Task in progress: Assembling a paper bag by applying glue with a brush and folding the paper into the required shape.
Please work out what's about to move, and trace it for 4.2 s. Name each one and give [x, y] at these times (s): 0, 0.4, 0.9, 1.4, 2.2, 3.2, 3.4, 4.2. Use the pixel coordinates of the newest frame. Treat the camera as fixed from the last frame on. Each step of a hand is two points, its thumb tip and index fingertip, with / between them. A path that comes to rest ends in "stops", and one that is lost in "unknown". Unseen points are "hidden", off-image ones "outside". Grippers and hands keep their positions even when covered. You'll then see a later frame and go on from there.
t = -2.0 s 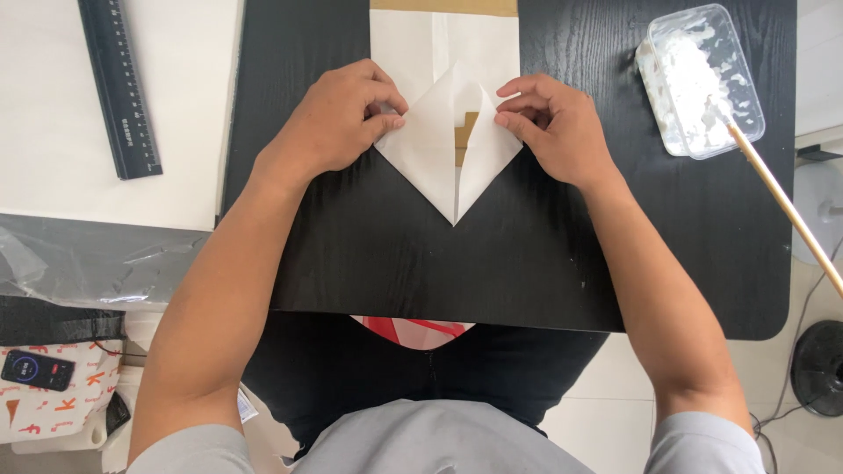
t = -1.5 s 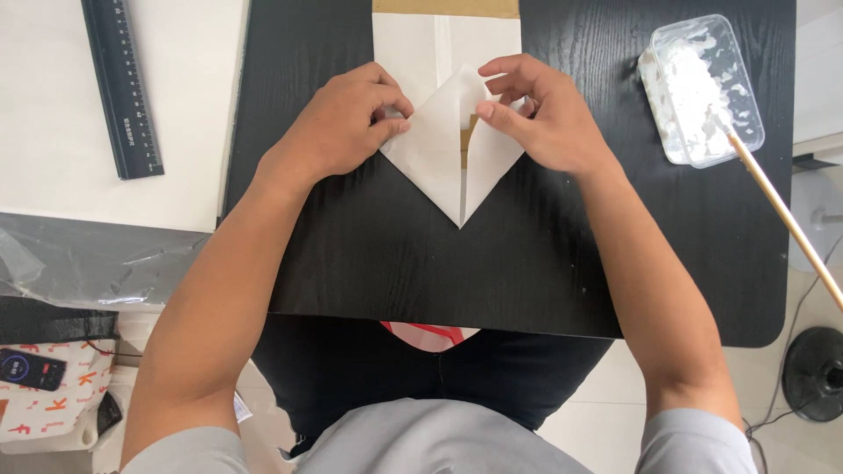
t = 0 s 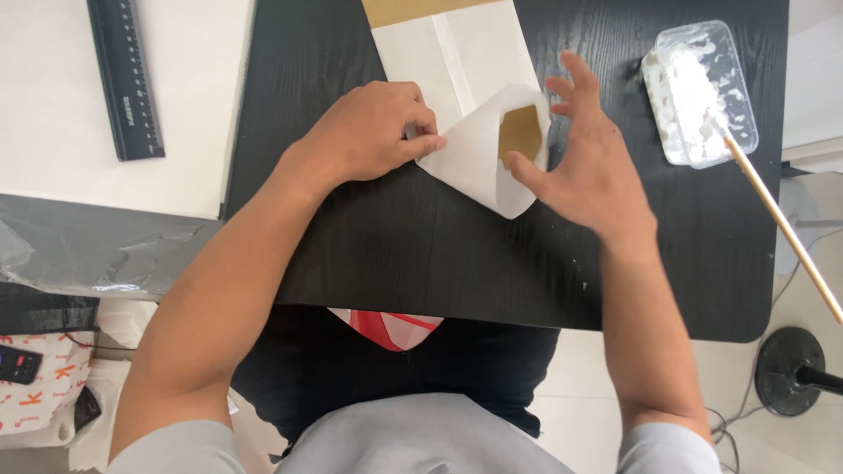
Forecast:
white paper bag with brown top band: [464, 95] [461, 91] [453, 90] [452, 89] [475, 99] [483, 111] stops
left hand: [441, 138]/[426, 150] [451, 172]/[444, 169] [456, 175]/[440, 168] [458, 175]/[439, 168] [417, 123]/[424, 116] [532, 183]/[527, 127] [530, 176]/[524, 137] [524, 161]/[523, 133]
right hand: [509, 154]/[563, 55] [554, 111]/[559, 71] [550, 89]/[554, 65] [560, 83]/[555, 51] [536, 130]/[526, 109] [560, 133]/[537, 129] [551, 142]/[538, 145] [548, 144]/[536, 148]

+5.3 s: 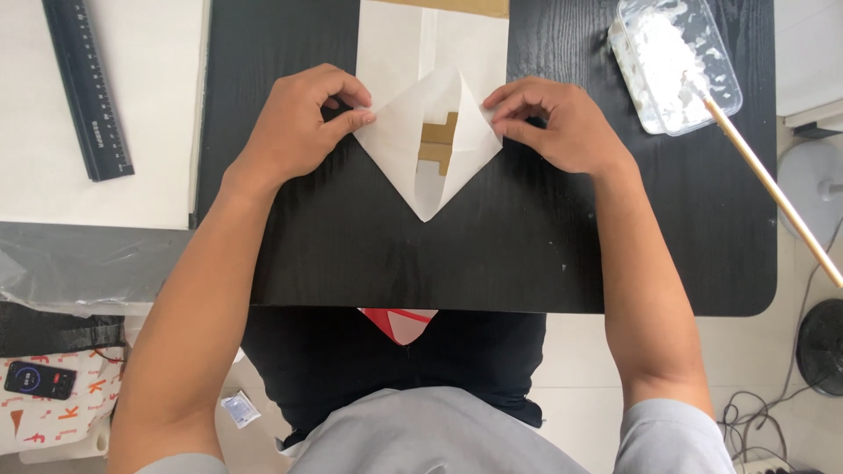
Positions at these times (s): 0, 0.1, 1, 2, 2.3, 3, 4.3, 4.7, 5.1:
left hand: [371, 113]/[368, 109] [371, 112]/[368, 116] [409, 129]/[407, 139] [494, 169]/[501, 128] [490, 160]/[485, 111] [471, 147]/[473, 101] [434, 135]/[450, 90] [368, 104]/[371, 99] [365, 106]/[367, 104]
right hand: [498, 127]/[494, 125] [497, 127]/[495, 127] [498, 140]/[495, 124] [502, 145]/[500, 136] [501, 146]/[500, 140] [489, 129]/[481, 125] stops

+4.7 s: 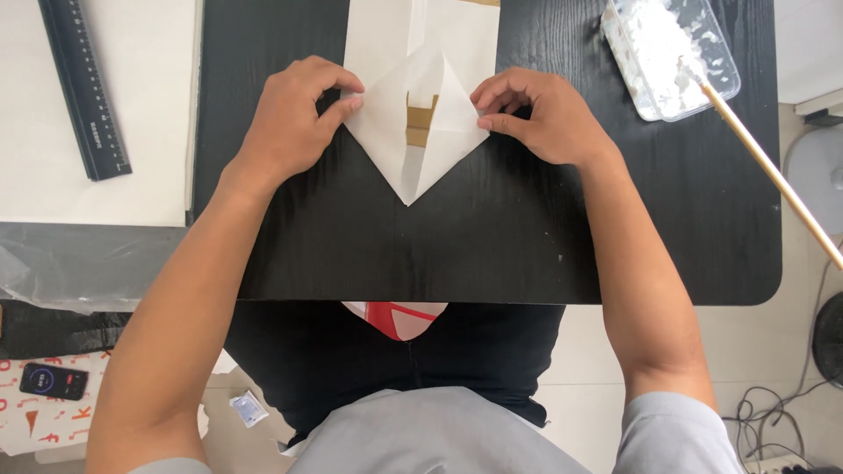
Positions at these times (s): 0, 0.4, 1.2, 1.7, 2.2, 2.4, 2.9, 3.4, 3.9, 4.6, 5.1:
left hand: [356, 96]/[359, 92] [353, 98]/[355, 97] [359, 105]/[365, 85] [358, 105]/[363, 81] [359, 105]/[363, 85] [359, 105]/[362, 86] [361, 94]/[362, 83] [452, 88]/[469, 82] [451, 80]/[457, 52] [374, 90]/[382, 94] [378, 91]/[385, 98]
right hand: [481, 121]/[480, 110] [478, 121]/[483, 116] [472, 105]/[474, 78] [449, 84]/[452, 56] [434, 81]/[438, 45] [437, 72]/[434, 40] [463, 117]/[451, 44] [467, 109]/[457, 46] [465, 89]/[458, 75] [448, 69]/[451, 75] [437, 43]/[443, 54]

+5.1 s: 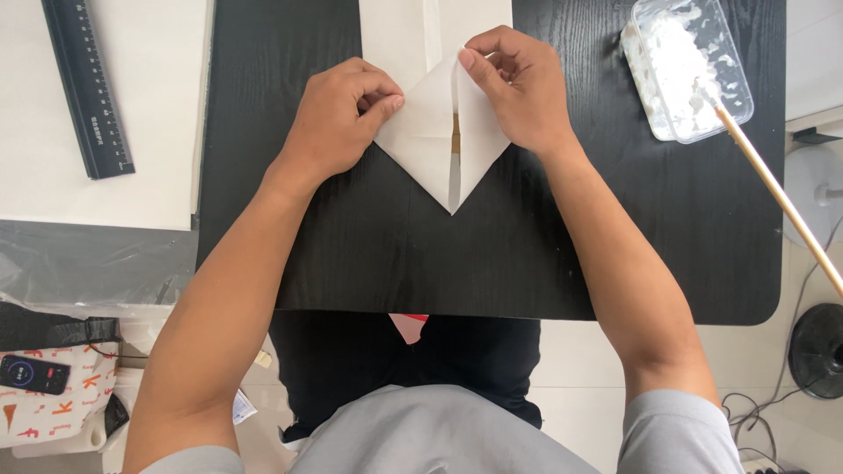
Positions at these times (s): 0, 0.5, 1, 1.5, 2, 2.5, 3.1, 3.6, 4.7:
right hand: [463, 53]/[466, 64] [484, 95]/[484, 98] [492, 110]/[496, 111] [500, 114]/[498, 116] [487, 94]/[489, 99] [471, 58]/[470, 63] [492, 109]/[497, 84] [476, 74]/[486, 48] [510, 189]/[479, 184]

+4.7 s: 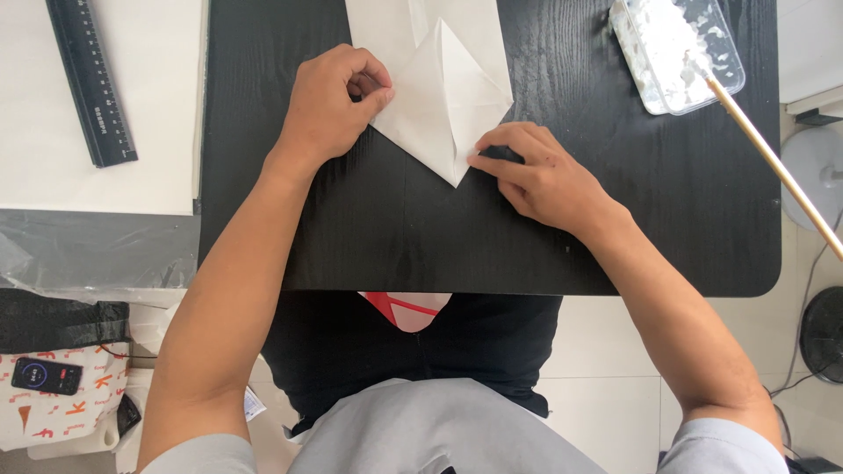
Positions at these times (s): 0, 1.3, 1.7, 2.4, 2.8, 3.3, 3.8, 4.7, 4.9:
white paper bag with brown top band: [431, 55] [432, 63] [432, 64] [428, 59] [428, 58] [413, 50] [414, 55] [420, 54] [421, 56]
left hand: [388, 90]/[388, 93] [384, 90]/[386, 93] [385, 91]/[386, 94] [385, 92]/[385, 96] [387, 96]/[383, 96] [403, 107]/[387, 106] stops
right hand: [501, 165]/[471, 161] [491, 178]/[455, 187] [498, 175]/[452, 185] [534, 152]/[488, 137] [525, 157]/[481, 151] [405, 199]/[409, 149] [435, 204]/[447, 156] [498, 185]/[491, 157] [494, 182]/[487, 167]

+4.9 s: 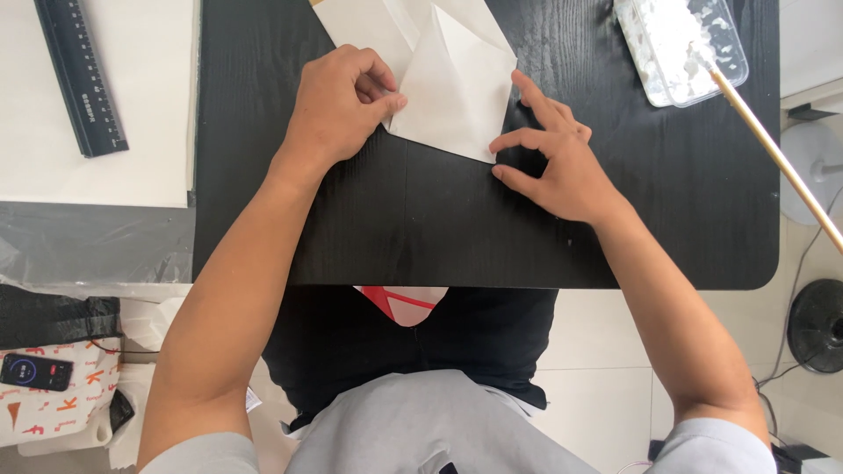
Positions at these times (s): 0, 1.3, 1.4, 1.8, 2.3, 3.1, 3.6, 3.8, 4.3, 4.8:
white paper bag with brown top band: [424, 45] [426, 47] [425, 47] [425, 48] [427, 53] [429, 55] [427, 53] [430, 55] [430, 55] [437, 70]
left hand: [403, 100]/[391, 95] [401, 101]/[394, 97] [401, 102]/[393, 97] [401, 102]/[392, 95] [399, 101]/[392, 97] [397, 101]/[397, 90] [397, 102]/[397, 91] [398, 102]/[398, 91] [398, 103]/[398, 91] [396, 117]/[405, 93]
right hand: [497, 175]/[490, 160] [492, 166]/[493, 162] [491, 162]/[495, 162] [494, 160]/[498, 156] [493, 183]/[492, 179] [475, 193]/[470, 167] [454, 210]/[450, 160] [471, 220]/[467, 169] [490, 225]/[487, 180] [514, 98]/[513, 56]

